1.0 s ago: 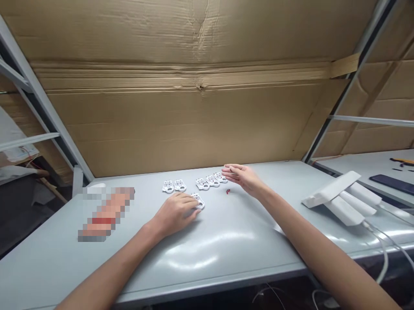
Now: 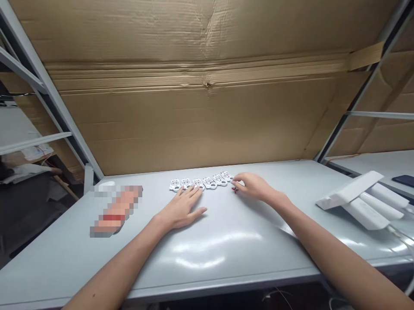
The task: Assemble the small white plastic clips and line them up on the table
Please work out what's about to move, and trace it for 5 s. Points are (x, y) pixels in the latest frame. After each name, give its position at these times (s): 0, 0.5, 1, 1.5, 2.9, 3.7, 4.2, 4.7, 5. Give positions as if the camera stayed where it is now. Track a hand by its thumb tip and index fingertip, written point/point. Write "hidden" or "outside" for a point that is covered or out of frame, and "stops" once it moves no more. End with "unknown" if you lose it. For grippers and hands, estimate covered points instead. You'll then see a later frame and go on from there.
white plastic clip with ring: (210, 183) (211, 185) (208, 196) (207, 201) (206, 201) (206, 201) (209, 203) (211, 189) (210, 187)
left hand: (206, 209)/(205, 192) (204, 208)/(200, 192) (203, 207)/(200, 193) (203, 207)/(203, 197) (205, 207)/(204, 199) (203, 205)/(201, 199) (205, 205)/(205, 204) (201, 202)/(200, 189) (201, 203)/(201, 190)
right hand: (232, 183)/(232, 190) (213, 199)/(208, 194) (211, 197)/(206, 195) (210, 200)/(204, 201) (224, 175)/(220, 177) (233, 188)/(232, 191) (216, 201)/(208, 196) (217, 197)/(207, 195) (215, 195)/(210, 198)

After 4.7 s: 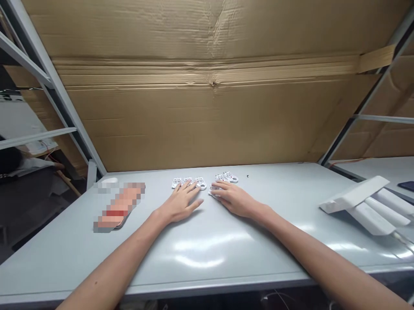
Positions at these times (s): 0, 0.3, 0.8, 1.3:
left hand: (203, 201)/(203, 188) (203, 202)/(203, 189) (204, 201)/(204, 188) (210, 210)/(212, 206)
right hand: (219, 196)/(209, 194) (218, 195)/(212, 197) (209, 200)/(205, 183) (219, 195)/(216, 189)

